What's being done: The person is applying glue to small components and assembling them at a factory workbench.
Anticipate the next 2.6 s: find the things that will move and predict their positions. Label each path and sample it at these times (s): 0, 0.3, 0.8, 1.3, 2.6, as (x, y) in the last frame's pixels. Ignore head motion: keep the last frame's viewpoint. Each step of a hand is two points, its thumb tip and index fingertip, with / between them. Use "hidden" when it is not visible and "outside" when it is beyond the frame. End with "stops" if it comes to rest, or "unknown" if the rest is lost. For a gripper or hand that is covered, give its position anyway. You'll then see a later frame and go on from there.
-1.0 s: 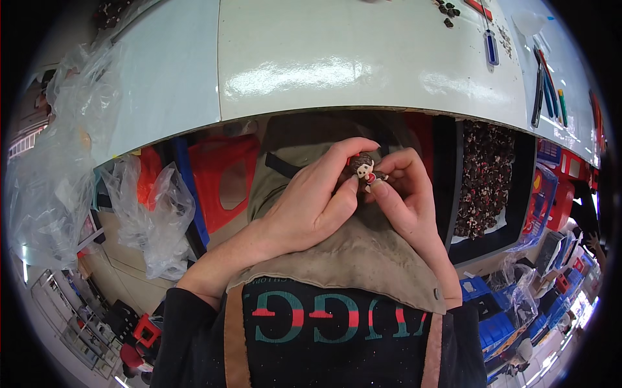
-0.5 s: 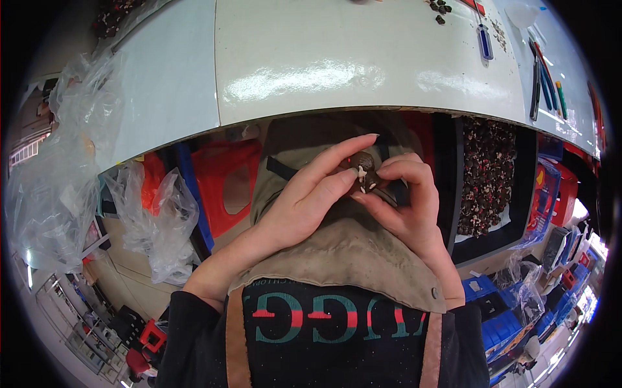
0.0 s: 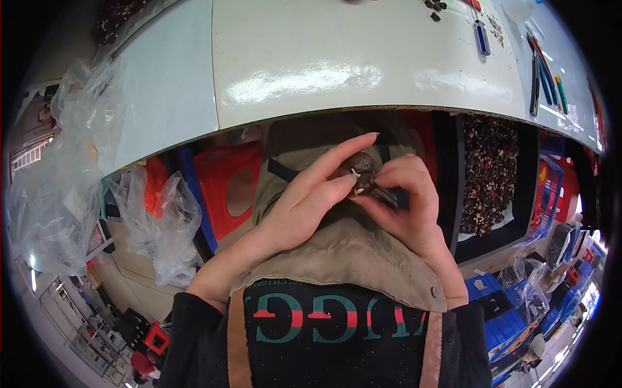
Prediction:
small brown doll figurine: (362, 174) (352, 177) (353, 178) (354, 183) (333, 166)
left hand: (350, 184)/(371, 142) (354, 191)/(368, 149) (347, 171)/(376, 167) (333, 171)/(373, 175) (348, 190)/(353, 143)
right hand: (356, 196)/(380, 178) (355, 200)/(375, 171) (361, 185)/(368, 155) (349, 193)/(365, 162) (555, 78)/(556, 79)

